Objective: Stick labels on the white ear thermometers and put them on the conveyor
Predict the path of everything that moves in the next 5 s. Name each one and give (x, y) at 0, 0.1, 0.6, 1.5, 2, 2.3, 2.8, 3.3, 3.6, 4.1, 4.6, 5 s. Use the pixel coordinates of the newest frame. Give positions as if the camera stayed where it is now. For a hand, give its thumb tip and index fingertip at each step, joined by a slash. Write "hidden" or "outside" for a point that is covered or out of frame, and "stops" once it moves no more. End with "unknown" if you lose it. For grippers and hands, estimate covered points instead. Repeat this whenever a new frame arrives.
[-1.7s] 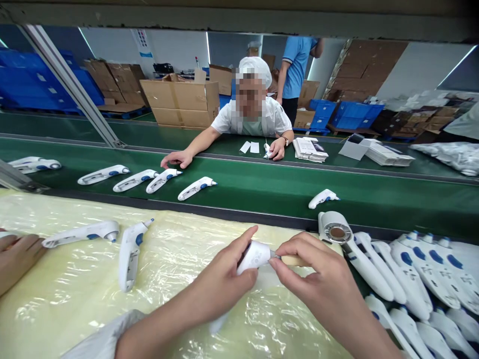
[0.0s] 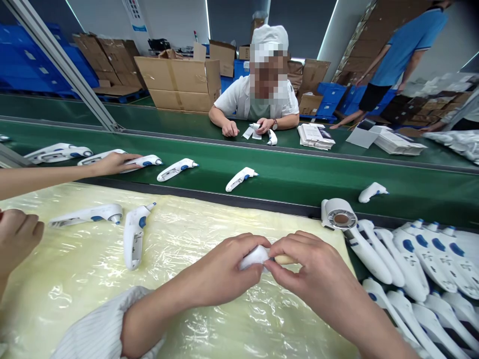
white ear thermometer: (251, 259) (252, 258) (236, 256) (281, 174) stops
white ear thermometer: (240, 178) (240, 178) (240, 178) (250, 179) (239, 196) (223, 246) (240, 265) (239, 266) (240, 265) (235, 270) (220, 277) (226, 279)
sheet of small dot labels: hidden hidden (249, 258) (249, 258) (248, 258) (269, 270) (255, 296) (256, 295) (256, 294) (255, 296) (263, 276) (260, 272)
wooden-handled pick tool: (284, 259) (286, 257) (299, 238) (271, 231) (269, 247) (281, 266) (279, 266) (279, 269) (280, 269) (272, 292) (281, 309) (284, 280)
left hand: (257, 266)/(276, 261) (258, 263)/(275, 257) (261, 242)/(263, 233) (273, 162)/(268, 157) (249, 178)/(250, 172) (243, 222)/(239, 211) (258, 247)/(257, 235) (258, 247)/(256, 235) (259, 248)/(256, 236) (255, 249)/(250, 236) (245, 255)/(243, 242) (251, 260)/(247, 245)
right hand: (272, 261)/(268, 263) (274, 258)/(270, 260) (280, 240)/(280, 239) (267, 233)/(264, 233) (266, 261)/(256, 242) (276, 266)/(268, 244) (275, 261)/(274, 275) (271, 260)/(266, 268) (272, 262)/(267, 268) (264, 302)/(260, 281) (274, 294)/(270, 281) (273, 284)/(267, 266)

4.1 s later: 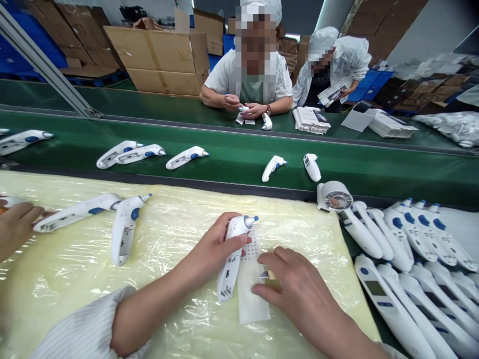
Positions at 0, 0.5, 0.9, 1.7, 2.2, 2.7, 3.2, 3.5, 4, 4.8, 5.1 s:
white ear thermometer: (232, 257) (217, 266) (223, 267) (234, 240) (233, 236) (233, 236) (244, 246) (248, 255) (252, 247) (257, 249) (260, 244)
sheet of small dot labels: (253, 279) (261, 260) (258, 256) (263, 267) (272, 282) stops
wooden-handled pick tool: (269, 274) (279, 289) (281, 262) (274, 242) (270, 244) (268, 246) (285, 228) (286, 231) (285, 245) stops
left hand: (252, 234)/(246, 222) (242, 241)/(240, 229) (248, 246)/(243, 232) (255, 233)/(255, 219) (255, 233)/(253, 217) (253, 231)/(254, 211) (258, 231)/(255, 212) (261, 236)/(259, 218) (252, 253)/(262, 244) (253, 258)/(265, 249) (259, 250)/(265, 249)
right hand: (262, 283)/(257, 265) (271, 276)/(267, 264) (271, 267)/(264, 250) (270, 242)/(264, 244) (262, 239)/(255, 244) (261, 243)/(257, 249) (271, 223)/(265, 225) (272, 227)/(265, 228) (272, 247)/(267, 254) stops

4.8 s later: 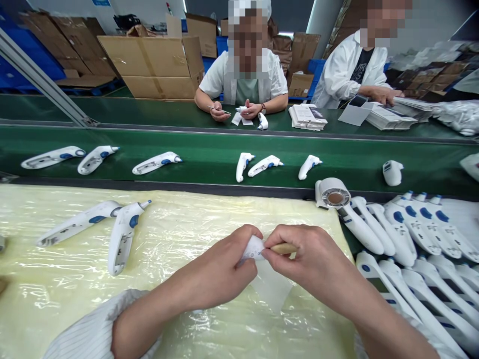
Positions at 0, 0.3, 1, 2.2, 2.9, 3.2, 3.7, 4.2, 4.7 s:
white ear thermometer: (251, 252) (252, 248) hidden (364, 167) stops
white ear thermometer: (243, 166) (243, 166) (243, 166) (223, 260) (224, 258) (240, 247) stops
wooden-handled pick tool: (283, 248) (283, 248) hidden (265, 248) (275, 245) (270, 246) (272, 248) (272, 249) (274, 251)
left hand: (251, 260)/(263, 251) (257, 252)/(263, 250) unknown
right hand: (270, 251)/(265, 258) (268, 251)/(264, 258) (276, 240)/(277, 246) (261, 242)/(256, 252) (261, 245)/(257, 252) (261, 245)/(255, 253) (261, 246)/(258, 255) (263, 248)/(259, 258) (266, 245)/(262, 252)

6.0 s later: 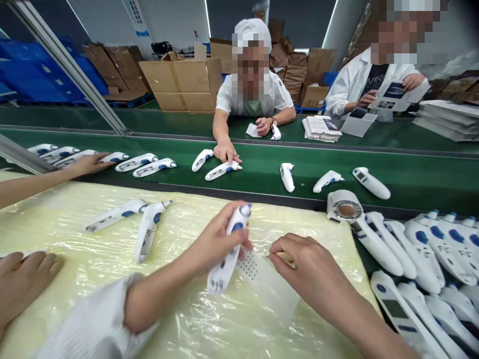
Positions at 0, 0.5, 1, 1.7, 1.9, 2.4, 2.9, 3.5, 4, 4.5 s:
white ear thermometer: (229, 249) (229, 268) (231, 268) (250, 253) (251, 247) (259, 255) (252, 299) (253, 304) (255, 302) (255, 276)
wooden-handled pick tool: (284, 257) (272, 264) (271, 263) (287, 256) (287, 252) (291, 256) hidden hidden hidden (315, 248)
left hand: (250, 224)/(248, 205) (250, 254)/(249, 230) (249, 253)/(249, 227) (253, 260)/(271, 245) (256, 257)/(268, 236) (262, 267)/(271, 255) (251, 311)/(264, 311) (255, 319)/(255, 314) (265, 314)/(264, 320) (270, 279)/(274, 278)
right hand: (280, 252)/(273, 260) (269, 256)/(265, 268) (267, 259)/(264, 267) (274, 256)/(270, 263) (276, 253)/(270, 258) (278, 256)/(272, 262) (276, 291)/(278, 309) (276, 297)/(281, 315) (275, 295)/(292, 314) (295, 248)/(293, 247)

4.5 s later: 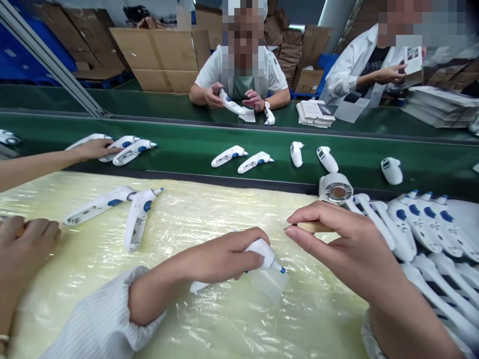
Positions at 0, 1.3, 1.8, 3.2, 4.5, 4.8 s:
white ear thermometer: (251, 257) (224, 155) (340, 135) stops
white ear thermometer: (88, 143) (88, 143) (88, 143) (88, 143) (194, 141) (263, 204)
sheet of small dot labels: (269, 280) (258, 235) (262, 250) (265, 238) (278, 226) (278, 226)
wooden-handled pick tool: (308, 227) (279, 230) (271, 229) (277, 240) (286, 208) (307, 201)
left hand: (264, 260)/(269, 258) (228, 135)/(226, 136) (249, 198)/(254, 192) (260, 261)/(262, 229) (214, 135)/(212, 129) (265, 206)/(271, 185)
right hand: (289, 229)/(287, 228) (298, 230)/(275, 225) (276, 226)/(254, 219) (271, 238)/(270, 241) (278, 206)/(276, 212) (289, 197)/(285, 204)

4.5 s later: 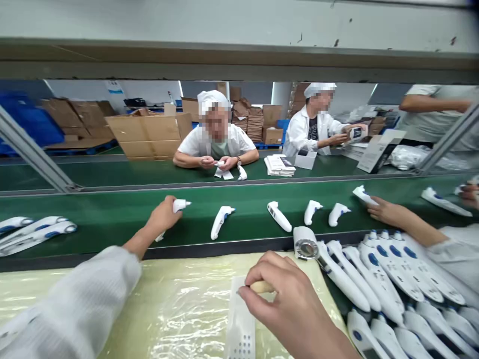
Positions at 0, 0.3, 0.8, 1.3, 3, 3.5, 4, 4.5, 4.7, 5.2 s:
white ear thermometer: (171, 214) (219, 309) (220, 320) (222, 321) (212, 219) (252, 225) stops
sheet of small dot labels: (242, 321) (242, 321) (242, 321) (242, 321) (242, 321) (223, 352) (232, 348) (232, 340) (231, 341) (230, 345)
wooden-handled pick tool: (260, 287) (275, 280) (269, 287) (271, 288) hidden (275, 301) (271, 320) (266, 324) (268, 325) (267, 328)
left hand: (192, 204)/(191, 198) (240, 287)/(245, 257) (243, 312)/(253, 282) (242, 312)/(250, 280) (228, 216)/(225, 210) (238, 355)/(248, 300) (249, 350)/(251, 297) (251, 354)/(247, 296) stops
right hand: (252, 285)/(250, 295) (258, 278)/(255, 286) (254, 283)/(255, 296) (255, 284)/(255, 296) unknown

